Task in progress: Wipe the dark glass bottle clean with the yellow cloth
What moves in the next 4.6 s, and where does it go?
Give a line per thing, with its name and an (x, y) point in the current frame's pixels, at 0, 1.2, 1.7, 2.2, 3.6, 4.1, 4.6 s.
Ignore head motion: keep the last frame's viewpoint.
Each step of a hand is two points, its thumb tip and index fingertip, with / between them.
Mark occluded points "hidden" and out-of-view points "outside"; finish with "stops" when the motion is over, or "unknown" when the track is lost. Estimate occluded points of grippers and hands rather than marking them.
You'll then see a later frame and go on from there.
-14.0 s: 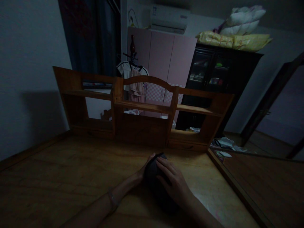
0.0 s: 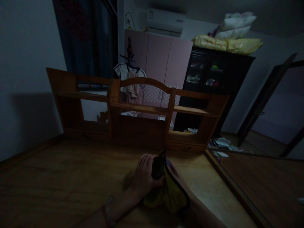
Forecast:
dark glass bottle: (158, 168) (161, 179) (162, 178) (163, 179) (162, 170) (160, 171) (158, 171)
yellow cloth with dark gray backing: (170, 189) (173, 192) (173, 195) (172, 197) (172, 187) (171, 186) (169, 183)
left hand: (164, 175)/(157, 158) (172, 192)/(165, 166) (172, 190)/(164, 162) (170, 192)/(164, 162) (161, 176)/(166, 159) (167, 181)/(167, 158) (164, 187)/(167, 160)
right hand: (167, 164)/(163, 159) (166, 167)/(162, 165) unknown

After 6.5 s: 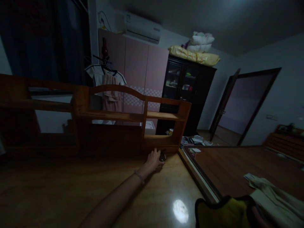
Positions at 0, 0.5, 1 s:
left hand: (163, 159)/(161, 152) (171, 162)/(164, 153) (165, 178)/(162, 175)

